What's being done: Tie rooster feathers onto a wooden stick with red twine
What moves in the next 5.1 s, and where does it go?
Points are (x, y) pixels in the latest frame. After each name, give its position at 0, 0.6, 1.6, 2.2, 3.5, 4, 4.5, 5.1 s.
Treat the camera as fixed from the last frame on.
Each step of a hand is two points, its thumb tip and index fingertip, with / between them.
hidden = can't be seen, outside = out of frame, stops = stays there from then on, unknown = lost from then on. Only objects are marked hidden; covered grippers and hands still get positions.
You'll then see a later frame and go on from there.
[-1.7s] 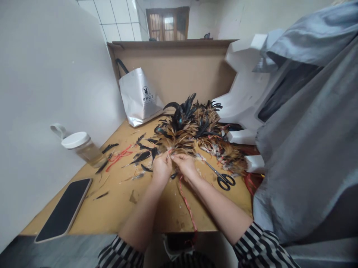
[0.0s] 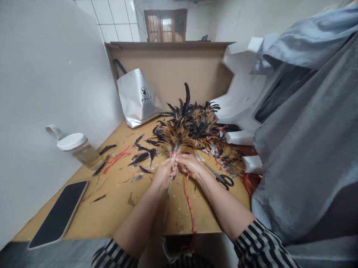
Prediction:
long red twine: (189, 201) (207, 196) (192, 193) (192, 193) (192, 194) (191, 201) (191, 201) (187, 203)
small tuft of brown feathers: hidden hidden (195, 153) (185, 147) (179, 149) (178, 150) hidden hidden
right hand: (175, 158)/(176, 162) (184, 164)/(188, 169) (200, 159)/(199, 158) (185, 154)/(187, 155) (175, 157)/(178, 159) (175, 160)/(180, 162) (175, 160)/(178, 162) (171, 160)/(175, 164)

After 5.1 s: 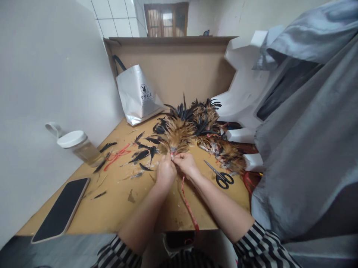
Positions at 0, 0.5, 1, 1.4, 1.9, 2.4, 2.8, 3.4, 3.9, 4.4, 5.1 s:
long red twine: (186, 200) (187, 203) (188, 196) (188, 191) (189, 192) (189, 188) (198, 189) (203, 177) (203, 177) (203, 177) (189, 188)
small tuft of brown feathers: hidden hidden hidden hidden hidden hidden hidden (212, 141) (210, 142) (209, 138) (178, 145)
left hand: (172, 162)/(175, 155) (176, 164)/(176, 151) (177, 155)/(179, 158) (177, 156)/(177, 156) (178, 157)/(174, 155) (175, 154)/(177, 159) (177, 156)/(176, 162) (175, 156)/(172, 160) (174, 156)/(171, 161) (173, 155)/(171, 160) (175, 156)/(175, 158)
right hand: (171, 158)/(174, 161) (172, 157)/(175, 159) (174, 157)/(176, 160) (175, 154)/(178, 161) (174, 153)/(180, 160) (176, 154)/(179, 159) (176, 155)/(181, 159) (212, 146)/(212, 145) (212, 148)/(214, 145) (205, 144)/(205, 145) (175, 156)/(175, 158)

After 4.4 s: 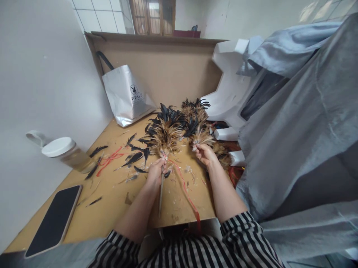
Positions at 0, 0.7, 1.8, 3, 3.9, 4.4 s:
feather duster on wooden stick: (165, 136) (167, 136) (169, 136) (169, 135) (172, 133) (168, 134)
long red twine: (185, 188) (186, 193) (186, 196) (183, 198) stops
small tuft of brown feathers: (200, 139) (171, 148) (171, 148) hidden hidden hidden
left hand: (167, 157)/(165, 161) (169, 158)/(168, 159) (170, 159)/(169, 161) (167, 162)/(168, 160) (171, 158)/(172, 160) (168, 156)/(169, 161)
right hand: (196, 145)/(196, 146) (169, 158)/(169, 159) (167, 156)/(171, 163) (165, 158)/(167, 162) (171, 157)/(172, 159) (167, 158)/(168, 161)

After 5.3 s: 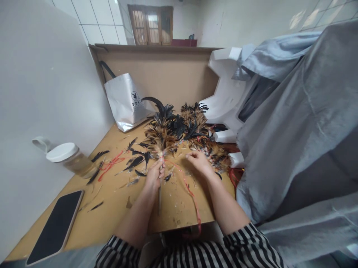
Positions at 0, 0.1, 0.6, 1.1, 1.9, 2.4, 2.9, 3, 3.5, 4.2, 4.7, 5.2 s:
long red twine: (190, 192) (190, 192) (190, 192) (190, 192) (190, 192) (190, 192) (190, 192) (190, 192) (181, 188) (185, 193) (183, 193) (179, 198)
small tuft of brown feathers: hidden hidden hidden hidden (203, 154) (198, 152) (195, 139) (182, 141) (166, 150) (166, 149) (164, 150) hidden
pile of loose brown feathers: (215, 153) (215, 153) (210, 148) (199, 146) (198, 151) stops
right hand: (187, 157)/(187, 159) (200, 159)/(200, 159) (206, 154)/(217, 147) (194, 155)/(195, 148) (210, 156)/(210, 159) (200, 157)/(204, 159) (195, 147)/(197, 149) (184, 149)/(188, 151) (167, 157)/(170, 158) (167, 157)/(169, 159) (166, 159)/(167, 162) (163, 161)/(164, 165)

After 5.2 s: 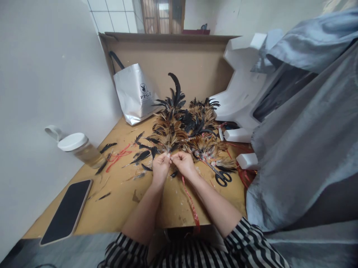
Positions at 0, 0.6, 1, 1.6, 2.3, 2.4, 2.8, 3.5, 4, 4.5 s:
feather duster on wooden stick: (169, 129) (176, 129) (176, 128) (173, 129) (172, 129) (172, 130) (176, 129) (174, 130) (174, 130) (170, 131)
long red twine: (189, 198) (189, 197) (188, 198) (189, 197) (190, 196) (189, 196) (188, 196) (191, 196) (196, 199) (215, 197)
left hand: (171, 154)/(170, 160) (173, 159)/(173, 152) (175, 161)/(174, 151) (173, 154)/(174, 159) (172, 154)/(173, 160) (172, 154)/(173, 159) (176, 158)/(175, 152) (174, 155)/(175, 160) (174, 155)/(173, 161) (172, 155)/(171, 159)
right hand: (170, 157)/(171, 161) (171, 155)/(172, 158) (171, 154)/(173, 157) (172, 155)/(173, 158) (173, 155)/(174, 160) (173, 155)/(174, 159) (172, 154)/(174, 158) (173, 155)/(174, 159) (173, 157)/(174, 160) (190, 165)/(192, 171)

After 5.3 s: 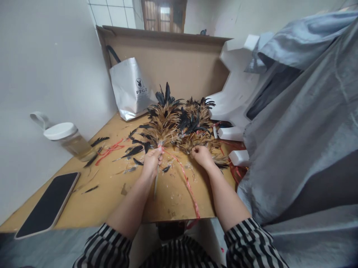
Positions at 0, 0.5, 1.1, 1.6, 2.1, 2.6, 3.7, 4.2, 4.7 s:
feather duster on wooden stick: (163, 125) (163, 124) (162, 125) (165, 125) (164, 124) (167, 124) stops
long red twine: (187, 183) (187, 183) (187, 183) (187, 183) (187, 183) (187, 183) (187, 183) (183, 185) (176, 191)
small tuft of brown feathers: (190, 145) (180, 140) (164, 143) (166, 145) (176, 142) (170, 144) (170, 142) stops
right hand: (191, 152)/(191, 155) (180, 147)/(185, 149) (164, 153)/(166, 155) (163, 153)/(168, 153) (174, 147)/(179, 148) (170, 150)/(172, 150) (164, 149)/(169, 147) (170, 146)/(169, 150) (165, 150)/(167, 152)

